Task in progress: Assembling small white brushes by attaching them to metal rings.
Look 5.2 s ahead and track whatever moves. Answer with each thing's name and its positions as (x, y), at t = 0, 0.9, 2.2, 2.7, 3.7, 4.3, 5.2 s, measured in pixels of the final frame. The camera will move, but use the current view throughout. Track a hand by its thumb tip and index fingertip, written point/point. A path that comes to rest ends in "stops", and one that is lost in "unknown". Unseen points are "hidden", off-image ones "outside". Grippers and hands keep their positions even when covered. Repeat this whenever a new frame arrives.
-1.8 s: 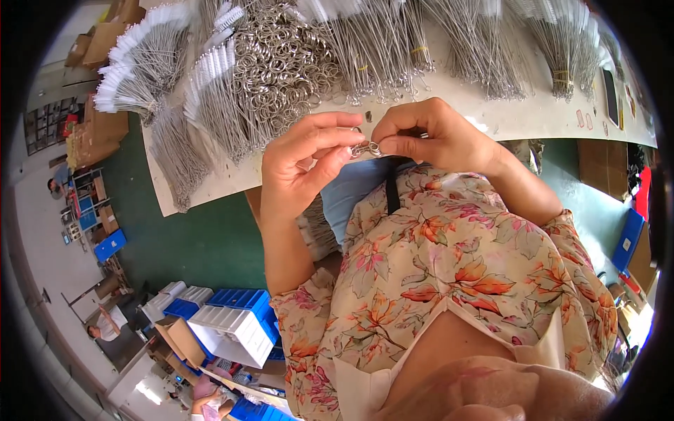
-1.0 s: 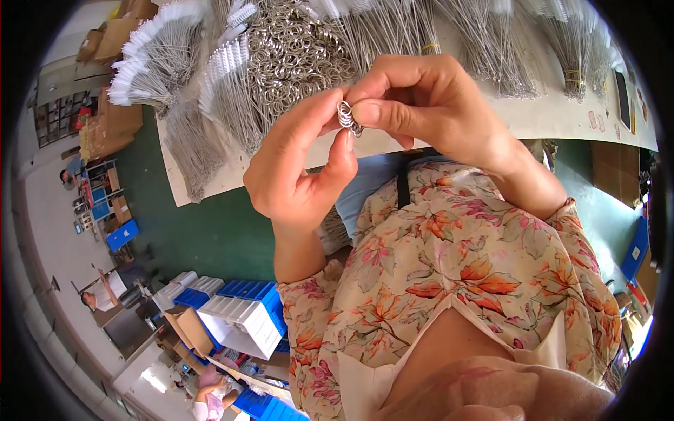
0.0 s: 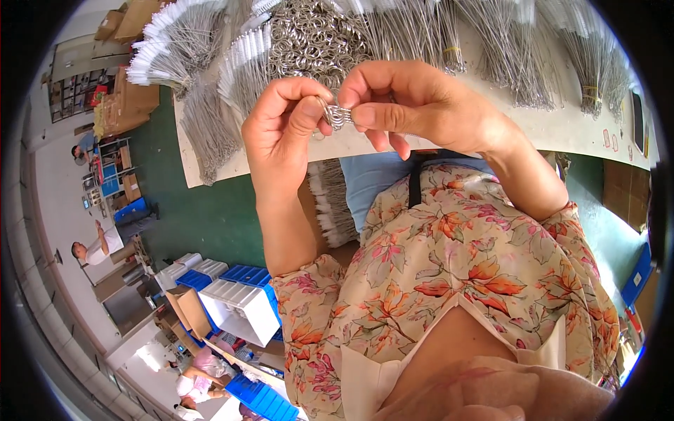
bunch of white wire brushes on a metal ring: (339, 116) (344, 121) (330, 146) (323, 148) (333, 133) (336, 149) (322, 168)
left hand: (318, 100)/(321, 93) (324, 107)/(325, 97) (318, 154)/(308, 123) (314, 153)/(286, 127) (320, 139)/(303, 109) (318, 148)/(311, 126) (297, 164)/(306, 154)
right hand: (358, 115)/(346, 117) (353, 118)/(350, 119) (354, 142)/(330, 138) (332, 135)/(315, 128) (344, 120)/(333, 113) (346, 141)/(338, 134) (333, 151)/(331, 148)

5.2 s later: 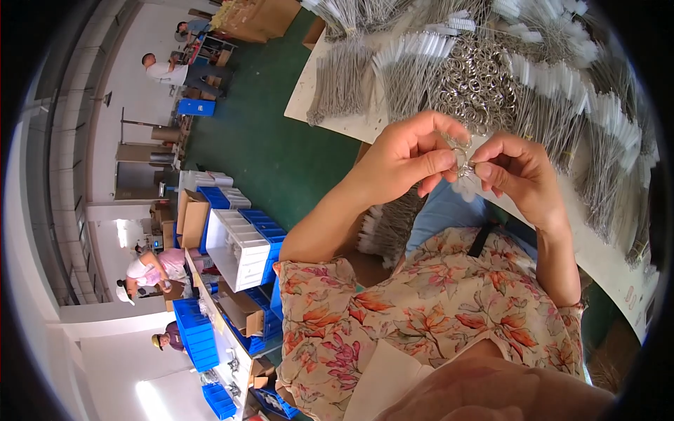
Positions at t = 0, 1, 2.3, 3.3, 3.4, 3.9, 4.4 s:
bunch of white wire brushes on a metal ring: (464, 172) (352, 215) hidden hidden hidden hidden hidden
bunch of white wire brushes: hidden hidden hidden outside outside (372, 4) outside
left hand: (455, 156)/(460, 155) (350, 183)/(354, 182) (346, 57)/(357, 54) outside outside outside/(379, 8) outside
right hand: (479, 167)/(476, 163) (439, 171)/(442, 169) (492, 186)/(493, 180) (599, 42)/(599, 46) (599, 50)/(601, 58) (567, 23)/(563, 24) (553, 38)/(552, 36)

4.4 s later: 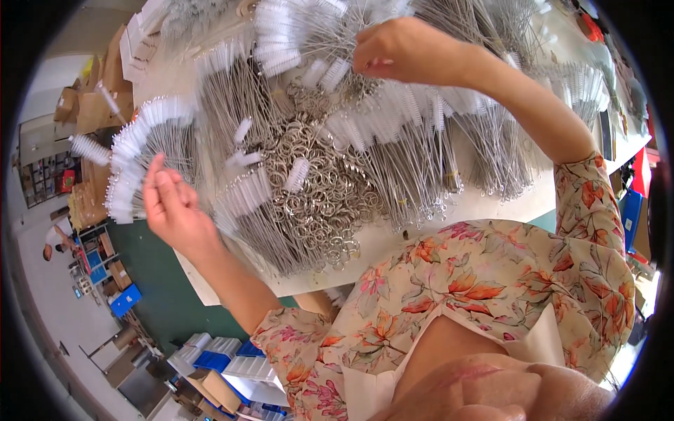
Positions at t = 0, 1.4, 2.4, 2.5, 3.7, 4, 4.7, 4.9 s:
bunch of white wire brushes: (132, 163) (257, 167) (325, 63) (333, 52) (232, 278) (261, 258) (350, 171) (387, 227)
left hand: (158, 178)/(156, 162) (297, 173)/(309, 169) (313, 39)/(339, 53) (321, 40)/(345, 52) (241, 287)/(248, 271) (271, 272)/(283, 259) (357, 162)/(352, 156) (384, 194)/(382, 193)
right hand: (368, 64)/(367, 62) outside (334, 18)/(321, 18) (357, 1)/outside outside (416, 0)/outside (381, 159)/(354, 140) (386, 150)/(369, 158)

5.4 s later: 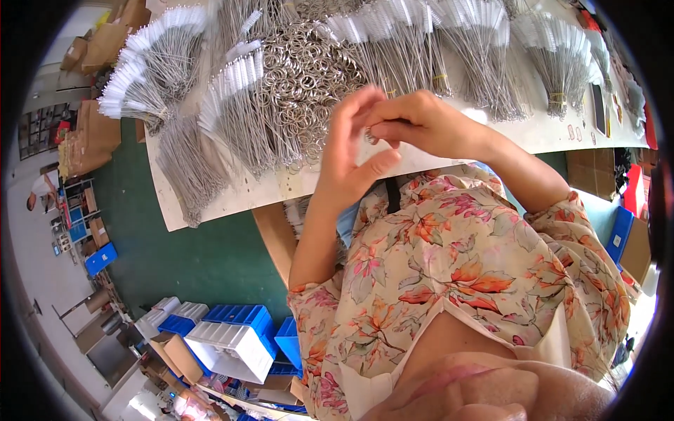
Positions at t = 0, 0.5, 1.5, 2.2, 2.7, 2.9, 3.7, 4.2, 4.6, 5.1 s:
bunch of white wire brushes: (421, 126) (483, 120) (406, 121) (362, 122) (405, 133) (422, 136) stops
metal split ring: hidden (318, 64) (359, 112) (345, 114) (343, 140) (371, 163) (377, 163) stops
small bunch of thin white brushes: hidden hidden hidden hidden hidden hidden (186, 154) (191, 131) (206, 136) (193, 113)
left hand: (401, 157)/(372, 94) (326, 65)/(309, 72) (341, 101)/(343, 93) (332, 135)/(318, 101) (309, 136)/(309, 113) (208, 143)/(206, 139) (192, 157)/(196, 158) (214, 151)/(213, 147) (218, 145)/(217, 148) (204, 129)/(202, 126)
right hand: (380, 133)/(379, 134) (443, 141)/(442, 138) (369, 139)/(368, 126) (352, 107)/(338, 122) (365, 141)/(362, 136) (393, 161)/(385, 157) (363, 49)/(367, 43) (509, 4)/(503, 3) (490, 39)/(492, 35) (470, 25)/(473, 23)

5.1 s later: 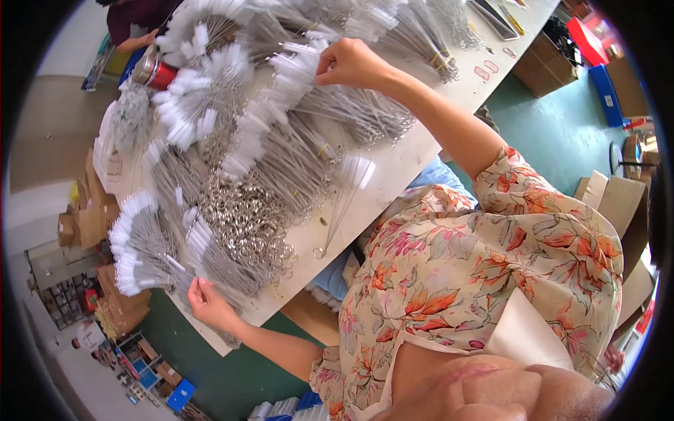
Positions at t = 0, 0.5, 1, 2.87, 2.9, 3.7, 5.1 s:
bunch of white wire brushes: (343, 206) (343, 206) (343, 206) (340, 196) (338, 195) (310, 226) (258, 245)
metal split ring: (318, 253) (318, 253) (318, 253) (312, 240) (310, 239) (282, 240) (226, 254)
small bunch of thin white brushes: (187, 273) (196, 277) (216, 242) (392, 164) (383, 173) (294, 225) hidden
left hand: (201, 280)/(199, 277) (205, 285)/(207, 275) (221, 243)/(227, 233) (311, 244)/(309, 249) (309, 245)/(307, 250) (277, 253)/(264, 237) (217, 265)/(215, 250)
right hand: (320, 77)/(323, 70) outside outside (370, 200)/(368, 199) (360, 209)/(357, 208) (286, 232)/(288, 234) (238, 250)/(241, 246)

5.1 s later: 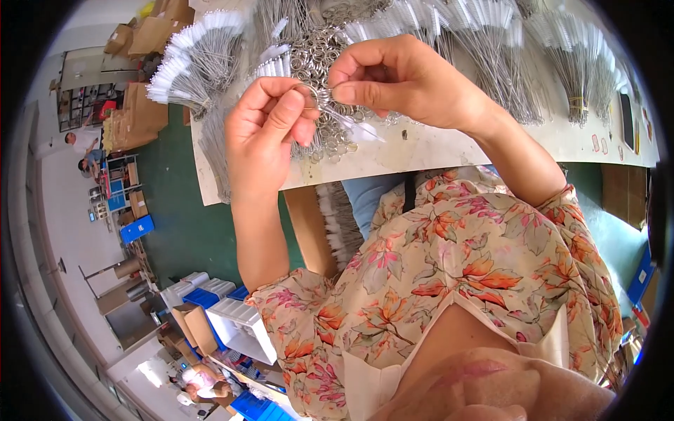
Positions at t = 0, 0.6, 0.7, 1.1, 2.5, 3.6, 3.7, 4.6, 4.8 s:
bunch of white wire brushes: (339, 114) (284, 147) (267, 186) (307, 240) hidden hidden hidden hidden hidden
metal split ring: (306, 97) (264, 121) (238, 159) hidden hidden hidden hidden hidden hidden
few white wire brushes: hidden hidden hidden hidden (160, 83) (200, 38) (199, 34) (152, 27) (139, 46)
left hand: (301, 95)/(307, 81) (241, 126)/(254, 111) (213, 165)/(223, 150) (321, 215)/(321, 215) (170, 74)/(163, 79) (212, 42)/(213, 52) (210, 37)/(213, 47) (170, 22)/(173, 26) (152, 47)/(158, 42)
right hand: (340, 94)/(340, 95) (303, 137)/(302, 130) (315, 153)/(312, 145) (372, 166)/(373, 163) (487, 64)/(485, 63) outside outside outside unknown

